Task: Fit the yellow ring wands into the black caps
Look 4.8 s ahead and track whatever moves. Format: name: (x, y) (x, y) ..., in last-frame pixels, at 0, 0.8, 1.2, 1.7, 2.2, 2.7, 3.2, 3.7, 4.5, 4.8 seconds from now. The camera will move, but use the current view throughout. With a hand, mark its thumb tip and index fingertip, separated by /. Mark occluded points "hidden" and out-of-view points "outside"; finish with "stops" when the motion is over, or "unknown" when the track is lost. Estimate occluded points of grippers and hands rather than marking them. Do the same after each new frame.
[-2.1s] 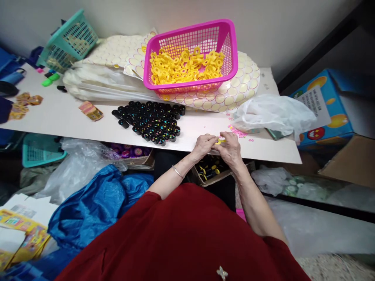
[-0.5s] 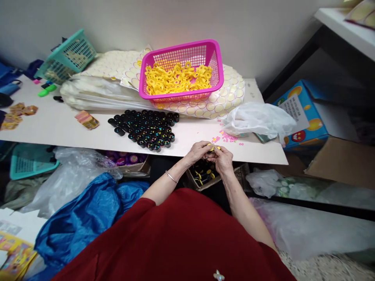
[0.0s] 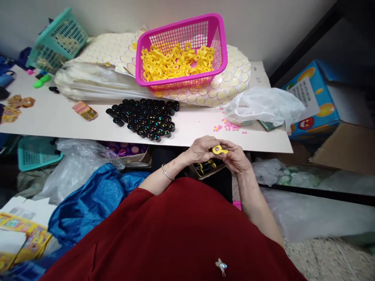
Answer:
black cap: (213, 150) (213, 161) hidden hidden hidden hidden hidden hidden hidden hidden
yellow ring wand: (219, 150) (216, 158) (208, 165) hidden hidden hidden hidden hidden hidden hidden
left hand: (222, 155)/(218, 153) (219, 163)/(218, 163) (192, 146)/(198, 143) (177, 129)/(180, 130) (184, 128)/(187, 128) (207, 142)/(211, 130) (212, 141)/(212, 136) stops
right hand: (226, 152)/(218, 141) (213, 161)/(212, 150) (204, 166)/(203, 159) (213, 153)/(212, 154) (217, 132)/(215, 134) (219, 134)/(217, 135) (221, 135)/(220, 136) (212, 134)/(210, 136) (211, 134)/(208, 137) (217, 127)/(216, 128)

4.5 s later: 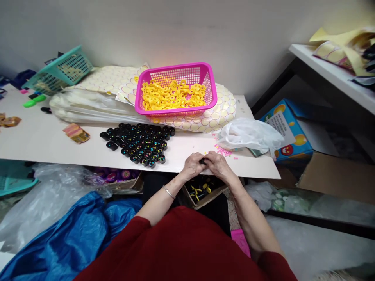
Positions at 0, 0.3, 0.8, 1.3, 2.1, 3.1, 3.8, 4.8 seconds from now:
bunch of yellow ring wands: hidden hidden hidden hidden hidden (212, 131) (207, 142) (207, 142)
right hand: (207, 160)/(203, 162) (212, 154)/(211, 155) (217, 129)/(216, 131) (172, 107)/(189, 89) (179, 112)/(176, 105) (204, 133)/(206, 127) (207, 133)/(205, 134) (210, 170)/(211, 160)

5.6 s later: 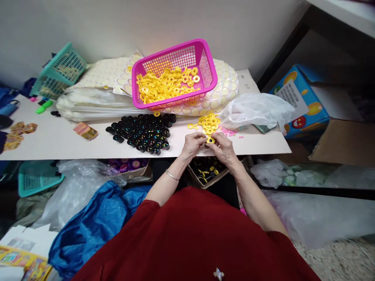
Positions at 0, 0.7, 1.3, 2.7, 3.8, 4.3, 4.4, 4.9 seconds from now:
yellow ring wand: (210, 140) (209, 139) (209, 142) (219, 171) hidden hidden hidden hidden
left hand: (211, 137)/(205, 138) (210, 137)/(209, 140) (211, 136)/(206, 139) (224, 181)/(224, 171) (190, 135)/(192, 132) (170, 133)/(170, 130) (166, 134)/(167, 130) (172, 134)/(174, 129)
right hand: (207, 143)/(208, 140) (208, 139)/(208, 139) (209, 135)/(210, 138) (221, 175)/(215, 165) (207, 169)/(209, 168) (212, 143)/(213, 141) (212, 141)/(212, 142) (209, 142)/(209, 140)

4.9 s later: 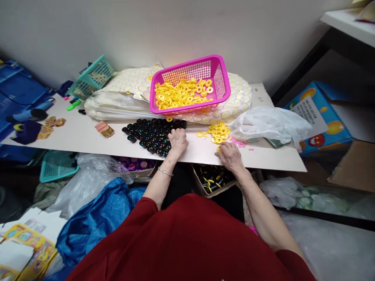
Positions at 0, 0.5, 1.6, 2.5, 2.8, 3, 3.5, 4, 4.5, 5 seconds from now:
left hand: (181, 139)/(184, 134) (207, 151)/(210, 147) (211, 154)/(214, 150) (215, 156)/(214, 149) (213, 155)/(213, 149) (213, 155)/(213, 149) (214, 156)/(213, 149) (214, 156)/(213, 149) (214, 156)/(214, 149) (214, 155)/(214, 152)
right hand: (218, 150)/(217, 148) (229, 155)/(228, 155) (213, 148)/(211, 151) (232, 148)/(230, 150) (237, 149)/(234, 150) (243, 151)/(239, 150) (234, 145)/(231, 147) (231, 151)/(230, 152) (232, 152)/(230, 154) (214, 149)/(212, 152)

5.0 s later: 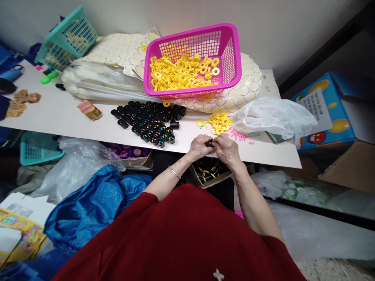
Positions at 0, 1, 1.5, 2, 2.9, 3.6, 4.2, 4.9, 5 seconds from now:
yellow ring wand: (222, 140) (221, 138) (228, 148) (209, 158) (214, 143) (215, 144) (219, 144) (232, 176) (230, 172)
left hand: (213, 147)/(213, 144) (214, 150)/(213, 143) (216, 146)/(213, 136) (212, 158)/(209, 158) (215, 139)/(213, 145) (217, 136)/(215, 140) (222, 151)/(219, 145) (229, 177)/(227, 176) (228, 176)/(226, 175)
right hand: (214, 141)/(212, 144) (221, 140)/(220, 141) (229, 145)/(230, 149) (210, 162)/(212, 155) (213, 144)/(212, 144) (216, 136)/(215, 141) (231, 142)/(223, 144) (224, 175)/(224, 166) (224, 172)/(222, 166)

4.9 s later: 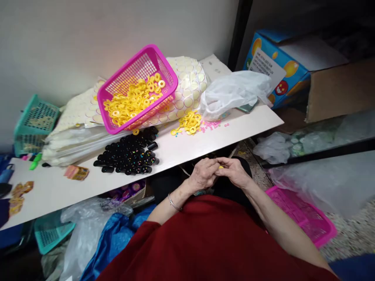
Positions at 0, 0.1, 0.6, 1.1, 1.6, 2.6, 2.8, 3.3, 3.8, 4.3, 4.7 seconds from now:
black cap: hidden hidden hidden hidden hidden (150, 168) (168, 163) (203, 140) stops
left hand: (219, 169)/(220, 169) (219, 169)/(219, 167) (175, 143)/(178, 139) (154, 146)/(156, 144) (162, 152)/(165, 151) (154, 170)/(147, 165) (168, 164)/(166, 158) (206, 144)/(204, 136) (206, 145)/(204, 137) (208, 144)/(205, 138) (208, 144)/(206, 140)
right hand: (214, 171)/(211, 161) (212, 167)/(210, 161) (211, 160)/(212, 160) (206, 141)/(205, 143) (192, 132)/(195, 130) (207, 128)/(204, 126) (225, 126)/(222, 125) (227, 124)/(226, 125) (228, 129)/(227, 131) (221, 131)/(220, 132) (205, 138)/(204, 142)

